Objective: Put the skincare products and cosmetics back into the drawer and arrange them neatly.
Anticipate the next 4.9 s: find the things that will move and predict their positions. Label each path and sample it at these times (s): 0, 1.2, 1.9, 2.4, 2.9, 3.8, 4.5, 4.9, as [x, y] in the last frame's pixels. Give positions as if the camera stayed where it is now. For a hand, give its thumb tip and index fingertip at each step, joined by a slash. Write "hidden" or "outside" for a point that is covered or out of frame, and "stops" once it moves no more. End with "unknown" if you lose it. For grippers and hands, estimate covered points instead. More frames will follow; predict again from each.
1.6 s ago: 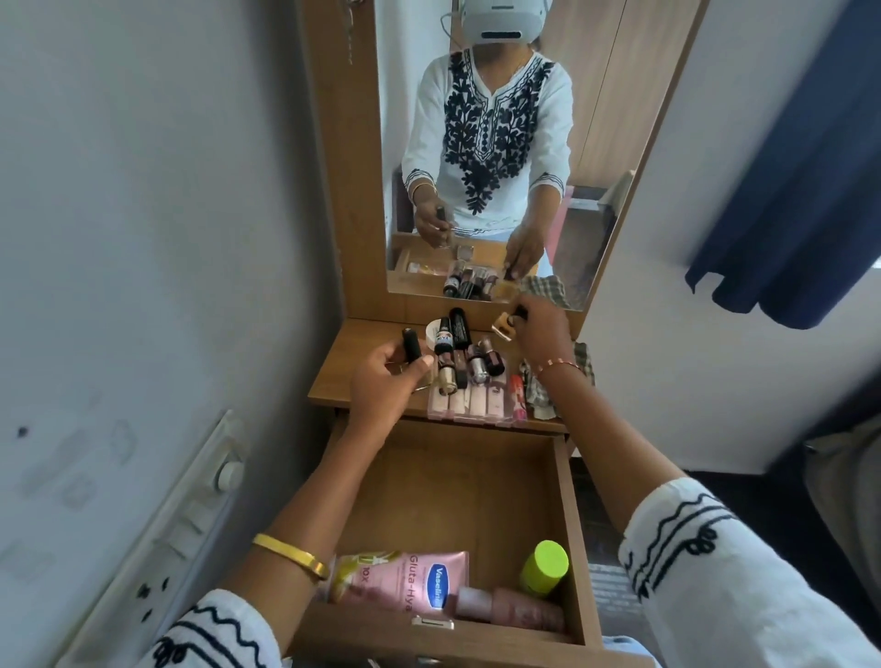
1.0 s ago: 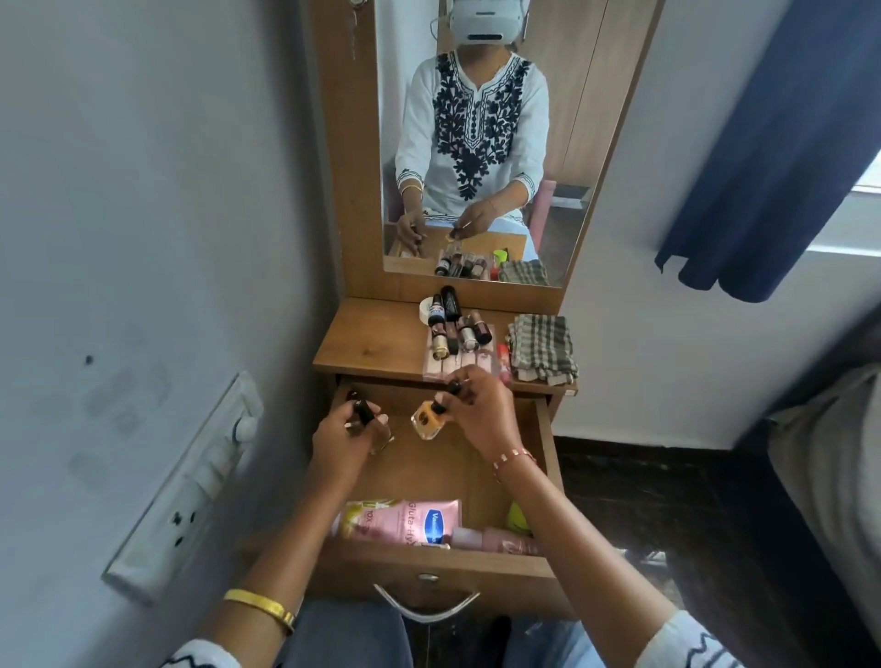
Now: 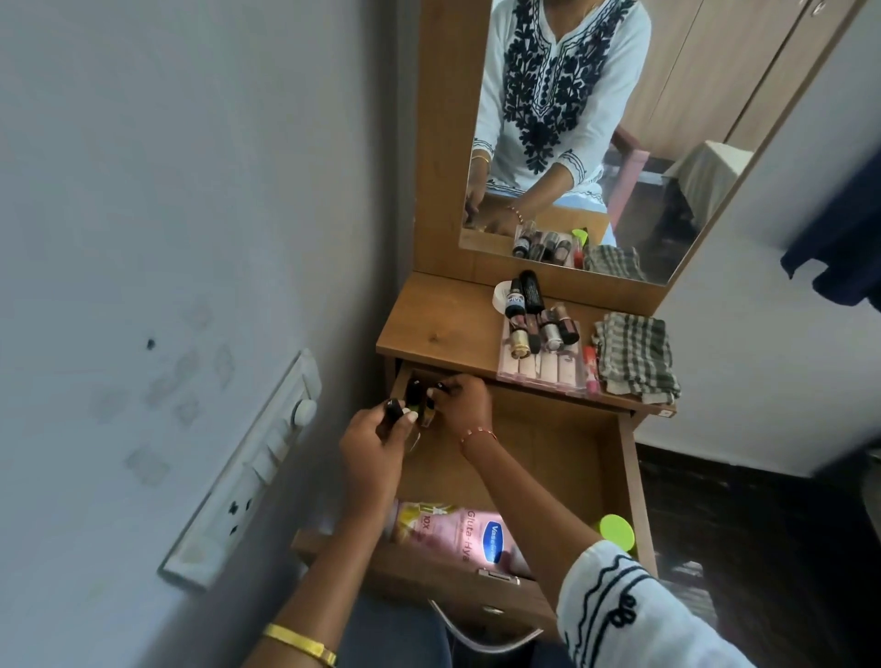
beige nail polish with black cap: [395, 417] [449, 433] [440, 412] stops
left hand: [409, 412]/[401, 409] [414, 431]/[424, 417] [398, 426]/[400, 401] [419, 430]/[429, 403] [508, 361]/[517, 336] [528, 330]/[508, 319] [528, 342]/[514, 352] [509, 353]/[508, 356]
right hand: [432, 393]/[439, 386] [463, 414]/[454, 402] [447, 396]/[440, 384] [476, 394]/[468, 388] [598, 334]/[591, 327] [550, 329]/[562, 322] [549, 343]/[560, 348] [566, 354]/[565, 368]

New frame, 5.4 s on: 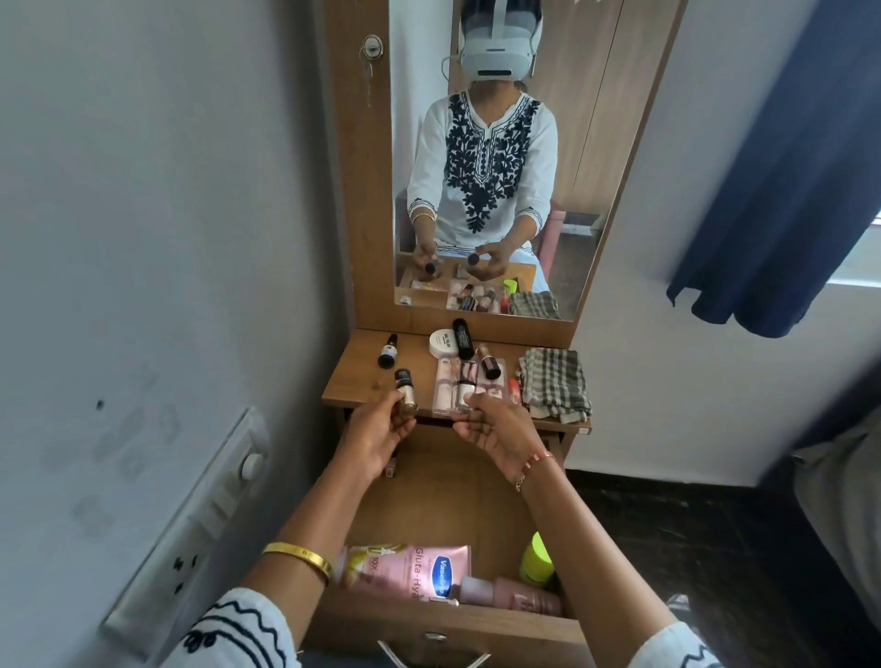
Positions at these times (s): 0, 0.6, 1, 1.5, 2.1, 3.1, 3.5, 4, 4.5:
nail polish with gold cap: [405, 390] [353, 342] [359, 340] [407, 344] [413, 348] [382, 420] [387, 443] [367, 455] [375, 467]
nail polish with silver cap: [467, 387] [403, 377] [395, 373] [401, 378] [412, 375] [437, 415] [435, 431] [418, 457] [401, 467]
small dark bottle with white label: [388, 351] [361, 344] [375, 345] [422, 352] [428, 356] stops
left hand: [403, 392]/[407, 394] [349, 337]/[353, 340] [355, 334]/[361, 337] [403, 343]/[412, 345] [408, 357]/[416, 344] [386, 427]/[386, 409] [391, 444]/[389, 434] [381, 462]/[367, 439] [375, 476]/[378, 449]
right hand: [464, 398]/[461, 404] [404, 394]/[402, 393] [395, 388]/[394, 388] [401, 394]/[400, 392] [411, 391]/[409, 392] [423, 416]/[423, 413] [437, 427]/[433, 412] [413, 466]/[421, 445] [404, 473]/[402, 459]

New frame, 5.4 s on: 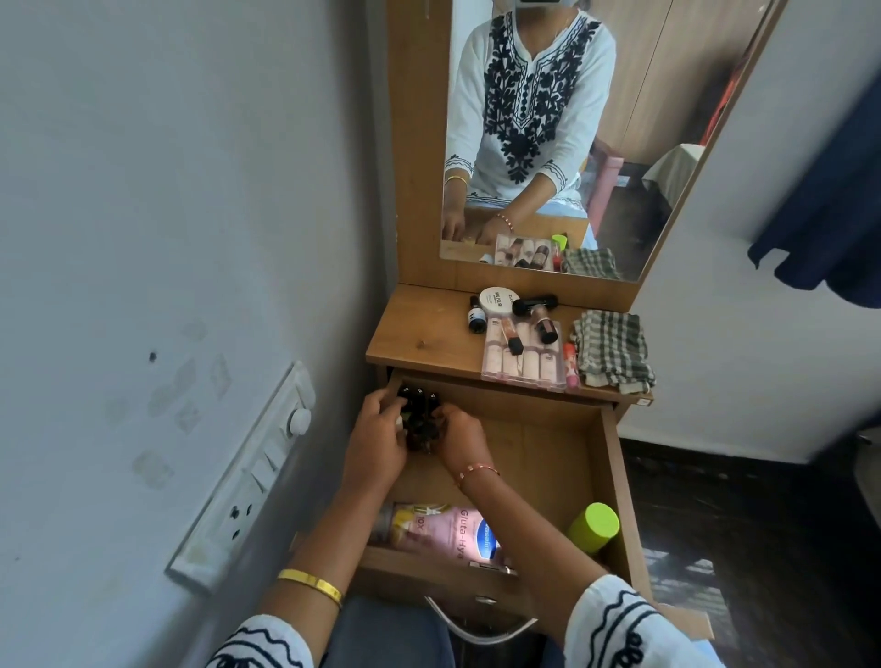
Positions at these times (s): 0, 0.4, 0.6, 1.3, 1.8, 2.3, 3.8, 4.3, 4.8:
nail polish with silver cap: [431, 431] [431, 436] [430, 437] [434, 432] [433, 433] [441, 430] [436, 434] [442, 433] [459, 451]
left hand: [398, 424]/[401, 395] [395, 429]/[401, 402] [395, 441]/[407, 407] [398, 436]/[409, 404] [402, 436]/[413, 402] [407, 423]/[421, 398] [400, 429]/[419, 402] [404, 435]/[417, 402] [391, 430]/[410, 404]
right hand: [433, 435]/[432, 414] [432, 443]/[435, 416] [429, 443]/[433, 421] [438, 435]/[437, 418] [432, 436]/[428, 418] [452, 429]/[442, 415] [434, 438]/[429, 419] [448, 433]/[443, 416] [464, 434]/[450, 434]

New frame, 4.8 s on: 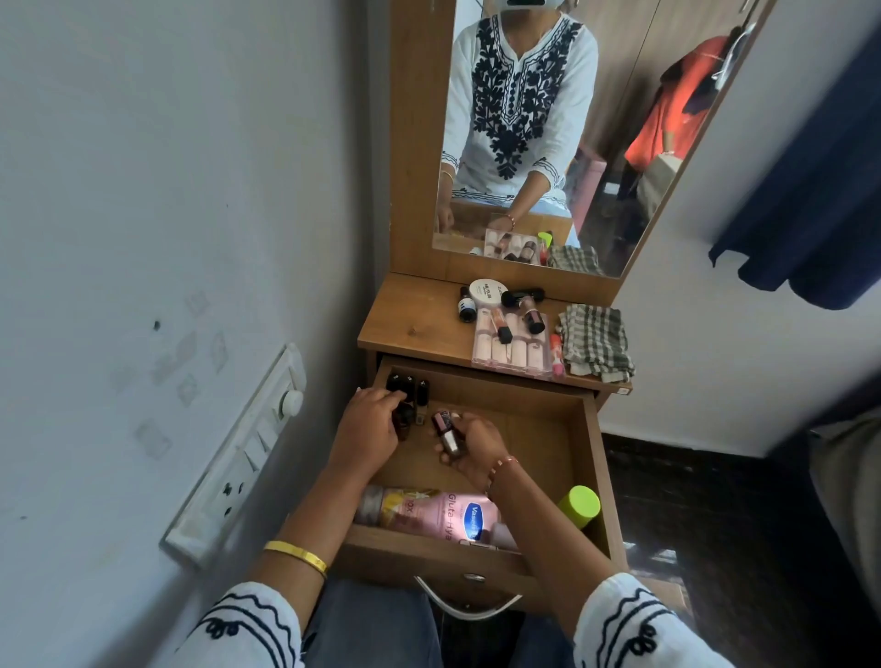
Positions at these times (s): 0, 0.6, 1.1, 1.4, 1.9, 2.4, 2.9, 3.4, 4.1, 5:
nail polish with silver cap: [447, 434] [453, 433] [431, 425] [423, 418] stops
brown nail polish with dark cap: [531, 315] [531, 315] [531, 315] [531, 315] [531, 315] [531, 315] [531, 315] [534, 313] [519, 308] [474, 295]
left hand: [381, 413]/[400, 389] [379, 410]/[394, 383] [383, 410]/[397, 388] [382, 411]/[398, 390] [382, 410]/[397, 389] [387, 414]/[402, 387] [434, 347]/[446, 325] [486, 326]/[495, 307] [502, 307]/[505, 266] [483, 307]/[469, 280]
right hand: [452, 419]/[439, 419] [457, 416]/[443, 424] [438, 430]/[434, 410] [425, 423]/[424, 405] [416, 426]/[425, 401] [421, 419]/[428, 399] [466, 332]/[470, 319] [531, 314]/[543, 309] [528, 304]/[530, 306] [522, 297]/[520, 286]

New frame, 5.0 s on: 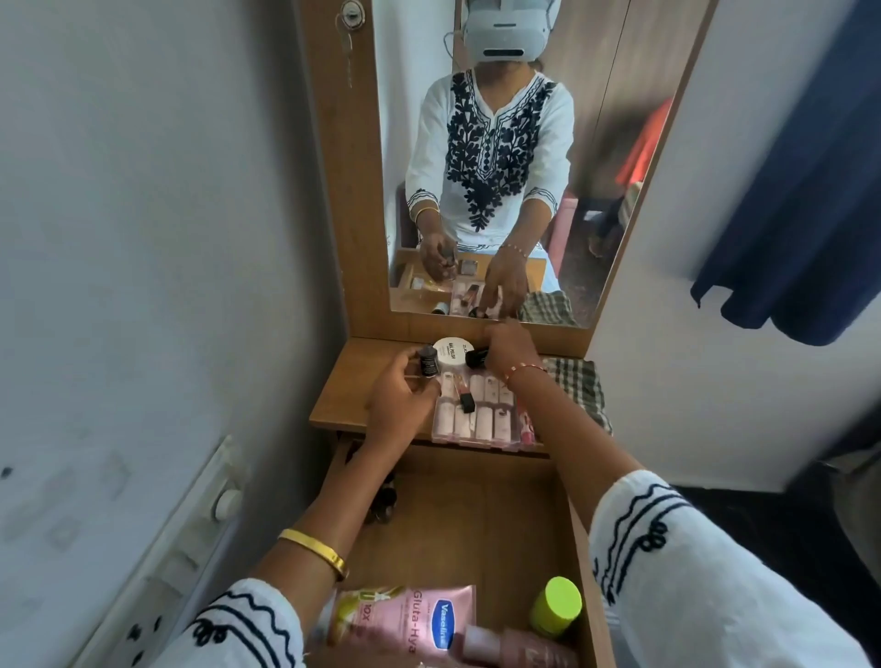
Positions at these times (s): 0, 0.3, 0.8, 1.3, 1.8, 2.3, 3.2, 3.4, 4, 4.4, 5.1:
black makeup stick: [479, 357] [478, 358] [488, 361] [498, 356] [488, 355] [429, 434] [402, 522] [403, 526] [404, 529] [407, 523] [410, 520]
brown nail polish with dark cap: [428, 364] [425, 366] [418, 372] [428, 372] [432, 374] [373, 445] [332, 529] [338, 529] [339, 534] stops
left hand: [438, 377]/[423, 348] [436, 380]/[423, 351] [428, 385]/[412, 353] [439, 385]/[421, 353] [446, 388]/[429, 356] [399, 462]/[378, 422] [335, 521]/[343, 485] [328, 516]/[348, 488] [339, 520]/[352, 492] [345, 529]/[347, 495] [400, 539]/[398, 506]
right hand: [487, 356]/[485, 343] [490, 353]/[488, 345] [509, 360]/[502, 348] [519, 353]/[522, 355] [505, 348]/[505, 337] [443, 422]/[444, 395] [411, 497]/[415, 481] [411, 503]/[415, 484] [413, 505]/[417, 488] [420, 506]/[421, 481] [421, 521]/[426, 489]

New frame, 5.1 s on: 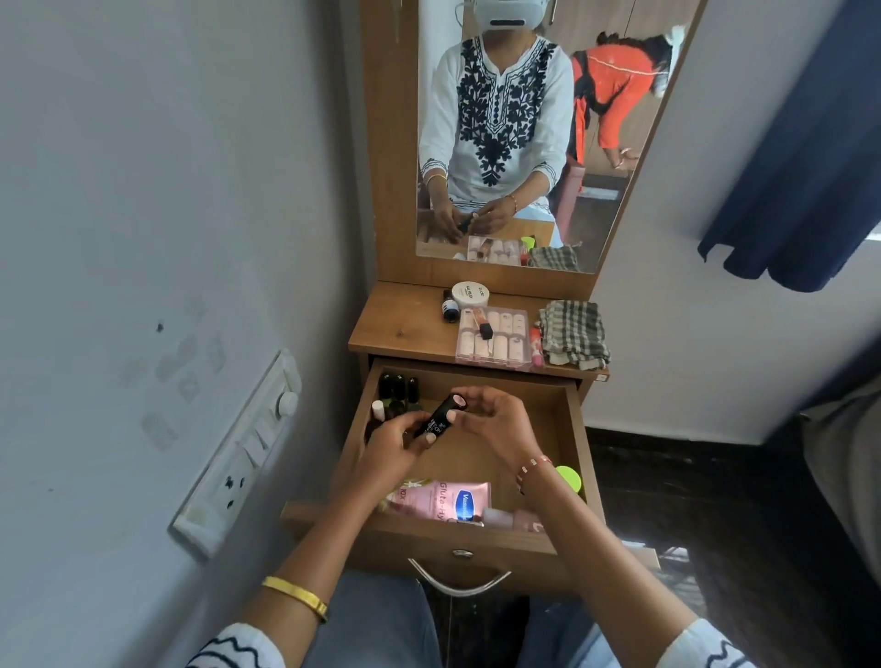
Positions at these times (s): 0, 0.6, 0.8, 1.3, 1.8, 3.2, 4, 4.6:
black makeup stick: [440, 419] [548, 414] [544, 408] [544, 407] [543, 409] [543, 409] [543, 409] hidden
peach lip gloss with black cap: [483, 324] [483, 324] [483, 324] [483, 324] [483, 324] [466, 366] [466, 405] [463, 406]
pink lip balm with orange cap: [535, 347] [535, 347] [535, 347] [535, 347] [535, 347] [536, 343] [547, 345] [513, 355]
left hand: [432, 433]/[429, 412] [484, 431]/[493, 419] [476, 431]/[485, 419] [478, 433]/[486, 421] [478, 425]/[487, 414] [461, 356]/[462, 353] [472, 409]/[469, 394] [468, 408]/[471, 397]
right hand: [451, 418]/[454, 395] [552, 414]/[553, 395] [560, 410]/[552, 396] [553, 410]/[551, 392] [544, 388]/[543, 371] [545, 348]/[540, 346] [553, 355]/[554, 350] [542, 364]/[530, 368]

